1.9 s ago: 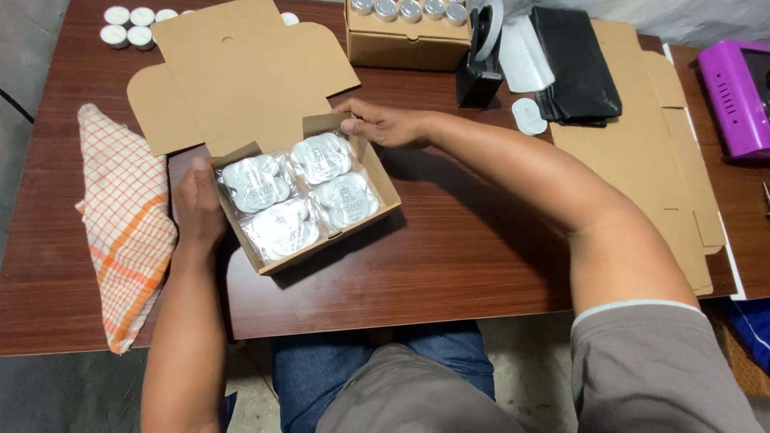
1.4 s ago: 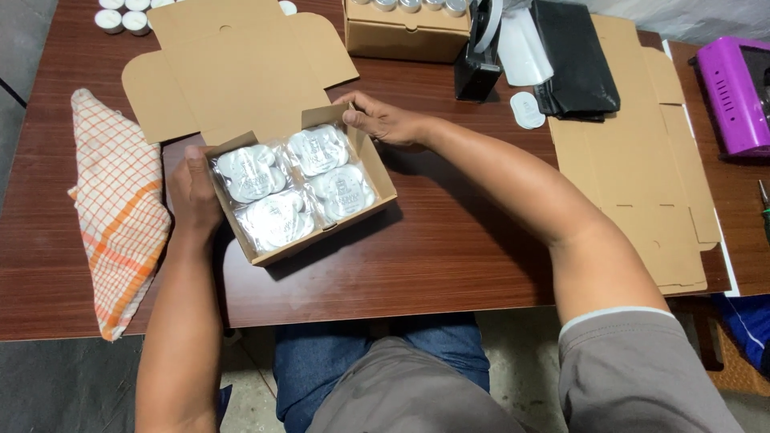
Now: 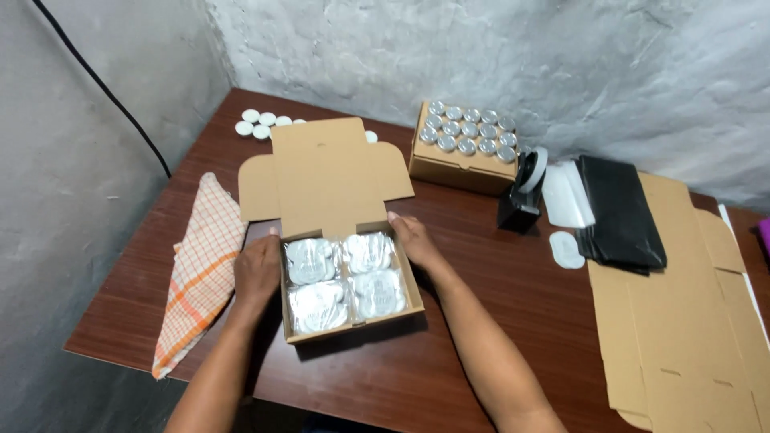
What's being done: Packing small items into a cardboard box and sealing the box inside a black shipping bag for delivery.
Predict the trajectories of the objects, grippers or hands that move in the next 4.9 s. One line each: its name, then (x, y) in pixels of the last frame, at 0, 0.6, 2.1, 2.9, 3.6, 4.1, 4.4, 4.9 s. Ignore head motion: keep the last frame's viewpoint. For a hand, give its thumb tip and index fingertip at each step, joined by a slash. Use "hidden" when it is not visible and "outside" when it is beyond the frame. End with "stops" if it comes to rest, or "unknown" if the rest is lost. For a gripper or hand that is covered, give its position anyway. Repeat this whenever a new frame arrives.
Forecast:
brown cardboard mailer box with wrapped candle packs: (344, 250) (342, 247) (416, 251) (438, 246) stops
left hand: (274, 233)/(281, 255) (275, 232)/(271, 233) (360, 223)/(368, 234) (387, 214)/(389, 212) (386, 212)/(390, 221) (380, 214)/(382, 228) (385, 213)/(388, 219) (381, 215)/(379, 225)
right hand: (389, 218)/(384, 221) (388, 219)/(395, 211) (473, 243)/(471, 242) (497, 240)/(494, 236) (497, 241)/(493, 238) (497, 241)/(499, 258) (489, 242)/(491, 248) (494, 247)/(495, 248)

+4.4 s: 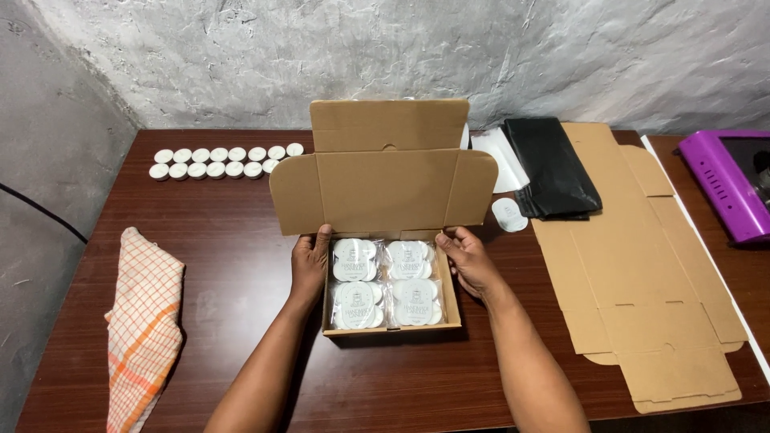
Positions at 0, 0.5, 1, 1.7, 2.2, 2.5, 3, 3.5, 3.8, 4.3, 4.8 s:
brown cardboard mailer box with wrapped candle packs: (389, 247) (388, 245) (388, 246) (388, 248) (390, 250) (389, 252) (389, 258) (389, 259) (390, 266) stops
left hand: (326, 226)/(332, 230) (323, 228)/(325, 238) (322, 240)/(322, 233) (314, 245)/(318, 233) (325, 244)/(329, 225) (327, 246)/(328, 225) (326, 250)/(327, 226) (327, 250)/(329, 225) (325, 251)/(328, 228) (326, 251)/(329, 225) (328, 293)/(327, 227)
right hand: (432, 229)/(437, 234) (440, 232)/(442, 233) (435, 233)/(441, 231) (480, 227)/(443, 231) (443, 245)/(438, 237) (448, 246)/(438, 232) (451, 249)/(439, 236) (455, 248)/(439, 239) (454, 248)/(437, 232) (462, 264)/(442, 234) (437, 279)/(439, 244)

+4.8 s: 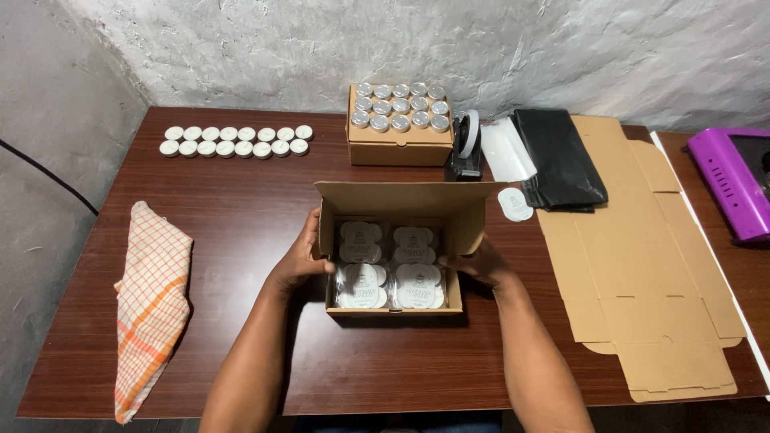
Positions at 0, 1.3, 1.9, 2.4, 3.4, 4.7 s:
brown cardboard mailer box with wrapped candle packs: (395, 253) (400, 270) (396, 277) (397, 277) (397, 264) (394, 282)
left hand: (333, 271)/(334, 208) (337, 311)/(341, 237) (351, 320)/(339, 255) (341, 354)/(336, 259) (345, 314)/(324, 249) (340, 329)/(335, 280)
right hand: (440, 265)/(444, 231) (479, 286)/(451, 231) (451, 298)/(455, 249) (464, 362)/(469, 257) (459, 313)/(468, 253) (454, 323)/(451, 271)

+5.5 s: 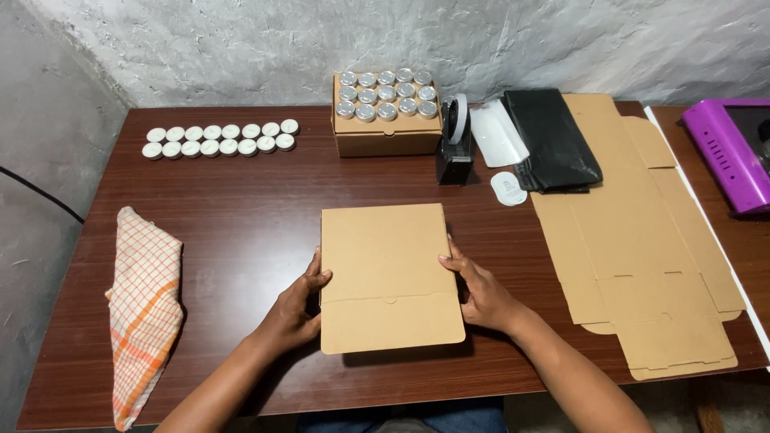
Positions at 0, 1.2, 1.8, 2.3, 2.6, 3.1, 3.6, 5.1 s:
brown cardboard mailer box with wrapped candle packs: (389, 274) (387, 271) (388, 258) stops
left hand: (338, 312)/(329, 283) (331, 352)/(321, 273) (329, 320)/(308, 258) (329, 302)/(314, 253) (329, 300)/(318, 261) (327, 300)/(316, 265) (329, 302)/(322, 269) (331, 296)/(339, 266)
right hand: (437, 307)/(439, 262) (457, 328)/(451, 264) (453, 312)/(460, 253) (448, 298)/(457, 241) (449, 295)/(452, 243) (446, 295)/(446, 245) (445, 294)/(440, 248) (445, 288)/(431, 250)

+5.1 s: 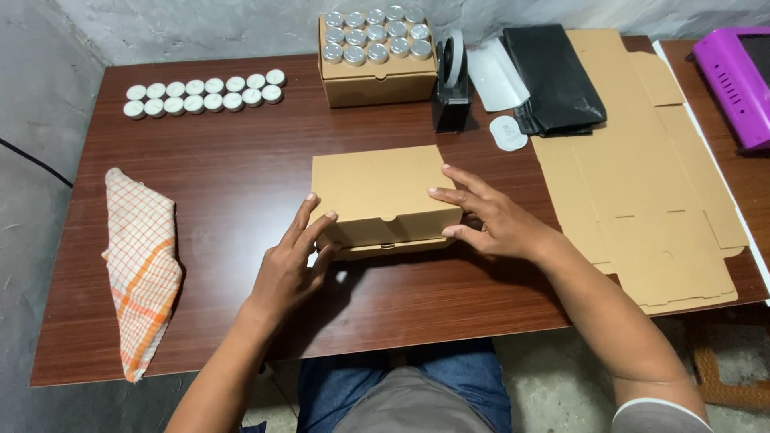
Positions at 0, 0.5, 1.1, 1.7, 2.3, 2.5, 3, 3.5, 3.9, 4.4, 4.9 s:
left hand: (330, 245)/(336, 212) (338, 264)/(341, 224) (334, 260)/(343, 232) (343, 258)/(346, 229) (335, 218)/(311, 182) (342, 227)/(314, 185) (351, 282)/(343, 224) (348, 265)/(341, 229) (336, 213)/(329, 180) (341, 216)/(348, 204) (359, 259)/(353, 223)
right hand: (446, 234)/(430, 195) (443, 257)/(431, 208) (436, 251)/(422, 219) (435, 251)/(422, 220) (430, 204)/(445, 165) (430, 209)/(445, 167) (435, 272)/(427, 214) (425, 259)/(430, 217) (415, 222)/(422, 165) (420, 214)/(422, 167) (421, 254)/(421, 209)

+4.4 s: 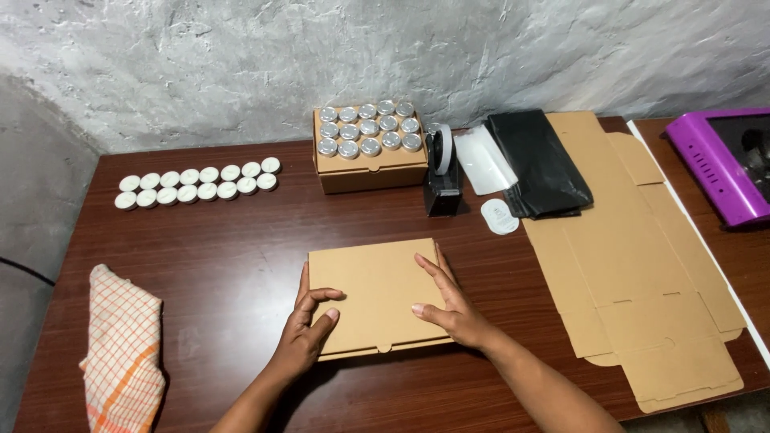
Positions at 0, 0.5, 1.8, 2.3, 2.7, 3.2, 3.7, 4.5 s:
brown cardboard mailer box with wrapped candle packs: (378, 297) (377, 298) (384, 303) (381, 309) stops
left hand: (335, 314)/(342, 300) (354, 361)/(348, 325) (333, 312)/(323, 287) (340, 329)/(303, 280) (340, 305)/(310, 260) (330, 290)/(316, 264) (331, 288)/(317, 258) (331, 301)/(306, 263)
right hand: (416, 309)/(416, 258) (418, 349)/(418, 309) (432, 340)/(425, 266) (434, 286)/(436, 253) (425, 285)/(434, 239) (418, 285)/(422, 248) (419, 285)/(424, 247) (420, 285)/(426, 243)

